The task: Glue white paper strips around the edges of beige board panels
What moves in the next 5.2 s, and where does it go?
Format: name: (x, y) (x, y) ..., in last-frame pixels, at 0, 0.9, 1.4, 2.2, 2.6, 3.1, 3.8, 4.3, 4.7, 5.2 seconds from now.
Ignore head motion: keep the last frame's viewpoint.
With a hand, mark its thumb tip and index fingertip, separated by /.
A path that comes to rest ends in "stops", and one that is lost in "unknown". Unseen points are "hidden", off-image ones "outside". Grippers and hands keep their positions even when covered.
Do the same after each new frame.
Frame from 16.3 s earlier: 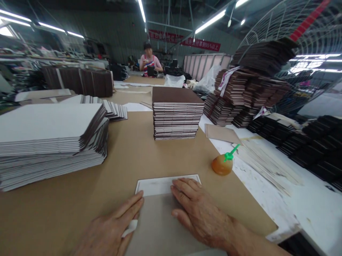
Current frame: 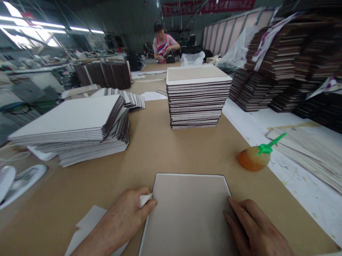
beige panel with white border: (190, 220) (191, 235) (198, 238) (194, 240) stops
amber glue bottle with green nozzle: (254, 158) (254, 158) (254, 158) (256, 164) (224, 187) (194, 180) (179, 177) (174, 173) (181, 171) (177, 173)
left hand: (153, 199)/(147, 210) (155, 204)/(161, 201) (179, 228)/(185, 207) unknown
right hand: (230, 217)/(224, 202) (236, 219)/(229, 218) (236, 240)/(214, 225) (251, 170)/(256, 156) (230, 187)/(221, 167) (187, 190)/(195, 169) (173, 182)/(177, 169) (171, 180)/(171, 170) (175, 180)/(176, 168) (174, 181)/(176, 169)

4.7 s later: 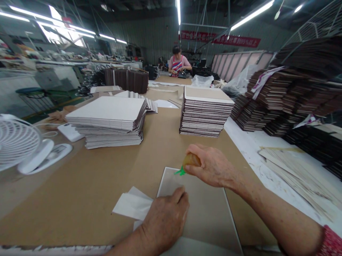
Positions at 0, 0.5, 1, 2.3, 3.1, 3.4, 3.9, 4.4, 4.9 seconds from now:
amber glue bottle with green nozzle: (191, 162) (188, 163) (210, 164) (200, 161) (248, 172) (240, 170) (208, 163) (208, 163) (225, 167)
right hand: (187, 166)/(189, 158) (187, 167)/(189, 159) (209, 168)/(210, 161) (201, 164)/(203, 160) (245, 174)/(246, 171) (237, 172)/(238, 168) (205, 166)/(207, 159) (205, 166)/(207, 160) (221, 168)/(223, 165)

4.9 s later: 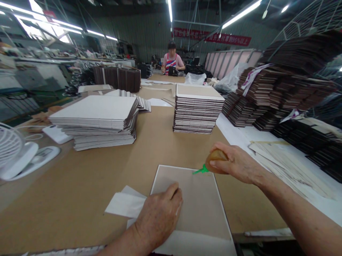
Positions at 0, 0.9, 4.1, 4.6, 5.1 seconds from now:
amber glue bottle with green nozzle: (215, 161) (224, 165) (249, 149) stops
white paper strip: hidden hidden (280, 144) (273, 156) hidden
right hand: (211, 162)/(213, 160) (219, 164)/(220, 162) (303, 145)/(304, 146) (289, 156)/(292, 155) (266, 164)/(260, 168)

